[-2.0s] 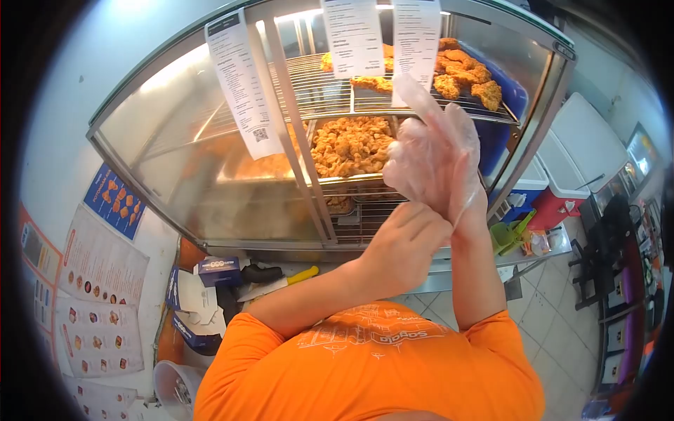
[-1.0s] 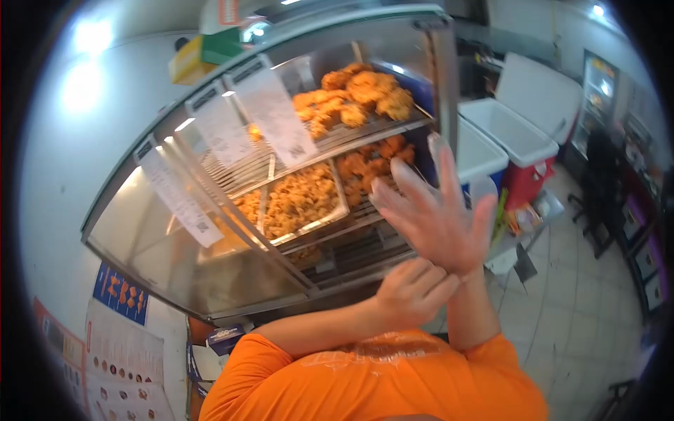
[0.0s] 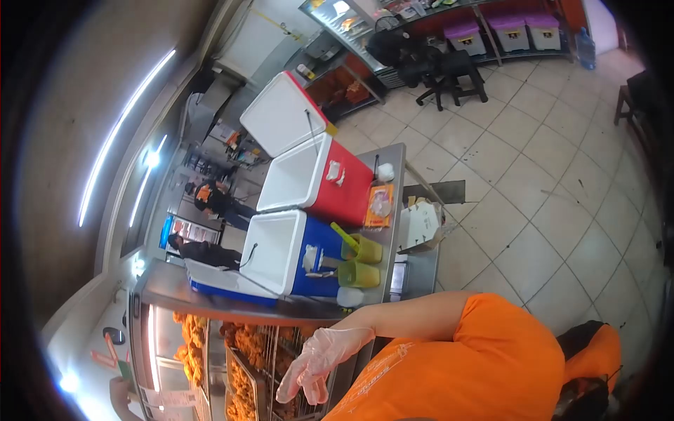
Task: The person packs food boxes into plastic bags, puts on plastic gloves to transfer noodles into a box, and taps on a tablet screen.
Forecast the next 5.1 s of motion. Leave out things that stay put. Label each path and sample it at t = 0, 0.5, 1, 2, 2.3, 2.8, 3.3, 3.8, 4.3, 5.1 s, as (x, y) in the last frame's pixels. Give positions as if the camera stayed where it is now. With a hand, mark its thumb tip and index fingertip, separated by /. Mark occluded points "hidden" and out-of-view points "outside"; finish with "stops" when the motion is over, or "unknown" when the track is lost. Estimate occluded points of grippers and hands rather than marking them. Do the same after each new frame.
paper noodle box with green and orange lid: hidden hidden (146, 259) outside outside outside hidden outside hidden hidden
left hand: (118, 369)/(120, 375) (105, 355)/(106, 362) (173, 318)/(167, 314) outside/(374, 419) outside outside outside unknown
right hand: (305, 377)/(286, 393) (340, 292)/(319, 322) (306, 278)/(295, 255) (329, 392)/(328, 391) outside outside unknown

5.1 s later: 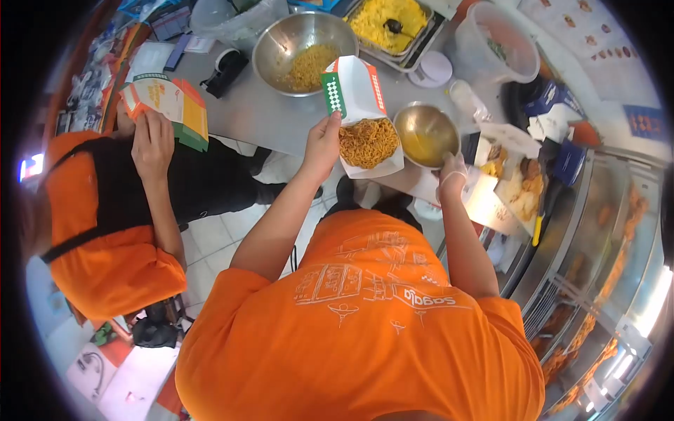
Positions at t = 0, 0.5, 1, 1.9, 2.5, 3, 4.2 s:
paper noodle box with green and orange lid: (363, 118) (404, 119) (418, 123) (487, 194) (407, 137) (399, 121) (399, 121)
small steel bowl: (425, 135) (444, 101) stops
white order receipt: hidden hidden hidden hidden hidden (610, 380) (599, 257)
left hand: (336, 112)/(351, 117) (376, 104)/(374, 109) (376, 117)/(370, 99) (373, 104)/(381, 117) (540, 364)/(542, 354) (503, 241)/(503, 239) (499, 264)/(502, 243)
right hand: (442, 157)/(448, 152) (420, 133)/(408, 122) (433, 132)/(416, 117) (481, 213)/(472, 201) (399, 157)/(400, 155) (563, 344)/(566, 339) (571, 261)/(570, 254)

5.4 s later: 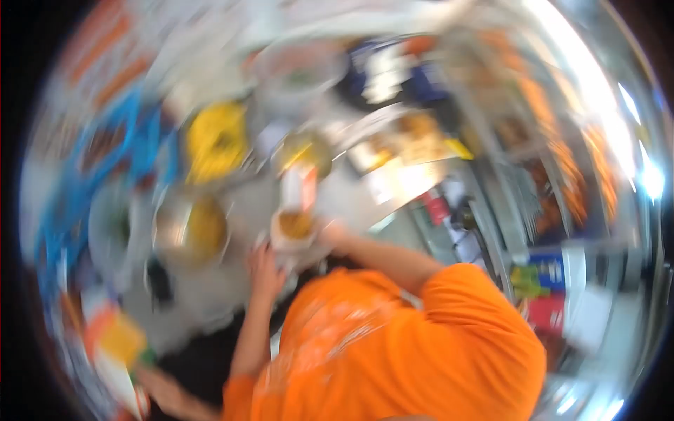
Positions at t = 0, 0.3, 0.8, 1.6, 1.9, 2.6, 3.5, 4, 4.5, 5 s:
orange Mang Katsu food box: (373, 147) (373, 147) (373, 147) (373, 147) (373, 147) (373, 147) (370, 162) (380, 165) (365, 170) (367, 165)
white order receipt: (321, 233) (287, 250) stops
left hand: (285, 266)/(274, 245) (279, 261)/(259, 235) (283, 253)/(253, 231) (288, 262)/(263, 246) (305, 270)/(282, 255) (319, 281)/(296, 263) (378, 215)/(376, 204) (368, 162)/(363, 157) (360, 180)/(336, 175) (366, 177)/(342, 179)
right hand: (320, 233)/(317, 232) (302, 227)/(300, 226) (375, 220)/(372, 223) (542, 184)/(541, 185) (556, 178)/(558, 178) (555, 169)/(563, 166) (396, 154)/(391, 145) (390, 162)/(386, 154) (377, 161)/(373, 146) (371, 148)/(370, 149)

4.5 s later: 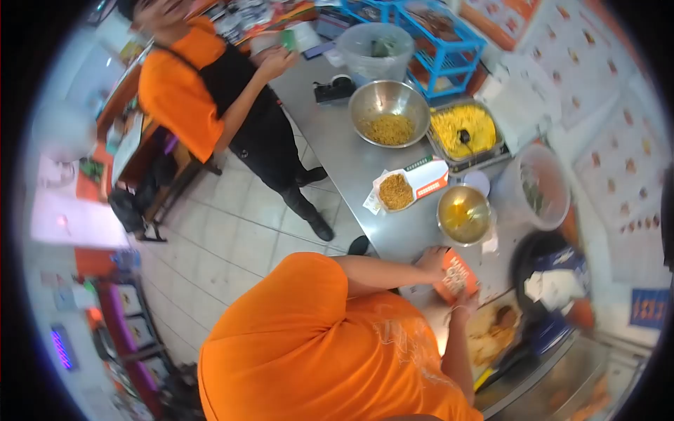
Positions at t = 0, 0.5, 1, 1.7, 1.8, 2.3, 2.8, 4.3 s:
orange Mang Katsu food box: (455, 276) (459, 277) (448, 280) (449, 277) (447, 278) (446, 281) (450, 269) (334, 155)
white order receipt: (441, 295) (441, 295) (441, 295) (441, 295) hidden hidden hidden (298, 101)
left hand: (445, 271)/(447, 246) (449, 273)/(445, 251) (439, 280)/(447, 253) (433, 283)/(449, 276) (432, 285)/(448, 279) (426, 293)/(447, 282) (414, 300)/(434, 295) (291, 129)/(298, 117)
right hand: (464, 288)/(479, 283) (476, 282)/(475, 282) (456, 291)/(475, 284) (452, 298)/(453, 277) (450, 299)/(453, 279) (455, 286)/(469, 279) (470, 281)/(466, 274) (360, 158)/(352, 162)

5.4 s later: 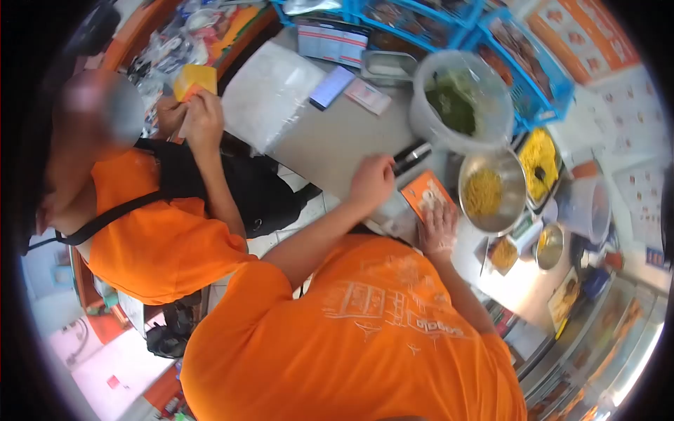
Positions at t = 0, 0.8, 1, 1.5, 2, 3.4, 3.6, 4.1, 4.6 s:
orange Mang Katsu food box: (428, 197) (429, 198) (426, 197) (429, 197) (429, 195) (428, 223) stops
white order receipt: (400, 223) (400, 223) (400, 223) (403, 226) (406, 221) (427, 221) stops
left hand: (392, 171)/(392, 167) (369, 165)/(362, 165) (385, 187)/(380, 189) (410, 213)/(409, 217) (394, 228)/(398, 217) (391, 156)/(384, 154) (394, 155)/(389, 159) (370, 173)/(365, 178) (427, 224)/(418, 220)
right hand: (420, 223)/(426, 204) (424, 222)/(425, 207) (421, 224)/(428, 207) (422, 222)/(421, 204) (420, 219)/(431, 195) (411, 263)/(415, 253) stops

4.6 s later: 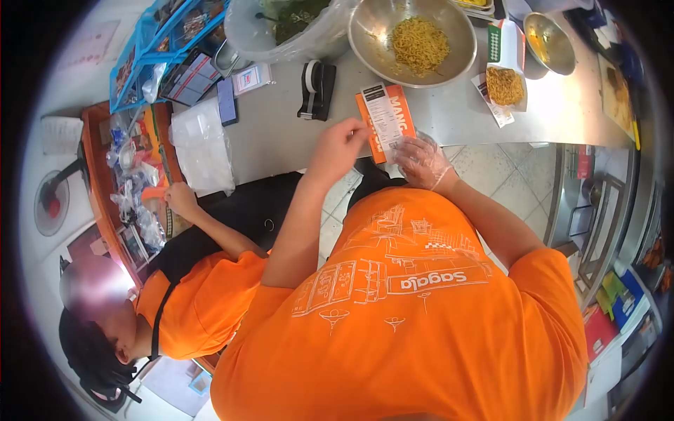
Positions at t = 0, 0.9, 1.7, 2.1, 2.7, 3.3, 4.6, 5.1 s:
orange Mang Katsu food box: (386, 122) (383, 122) (393, 112) (406, 111) (393, 113) (396, 111) (411, 105) (411, 105)
white order receipt: (383, 121) (384, 119) (381, 108) (393, 114) (371, 121) (372, 114) (380, 107) (380, 107)
paper noodle box with green and orange lid: (156, 194) (156, 194) (156, 194) (156, 194) (156, 194) (173, 193) (416, 135) (397, 160)
left hand: (367, 130)/(359, 133) (384, 117)/(367, 121) (382, 139)/(382, 123) (256, 129)/(255, 124) (159, 166)/(156, 165) (171, 205)/(171, 201) (375, 167)/(364, 141) (363, 185)/(361, 152)
right hand: (406, 168)/(396, 158) (400, 150)/(393, 122) (387, 122)/(397, 85) (419, 135)/(408, 113) (388, 105)/(371, 99) (393, 101)/(382, 97) (422, 116)/(403, 102) (425, 61)/(410, 55)

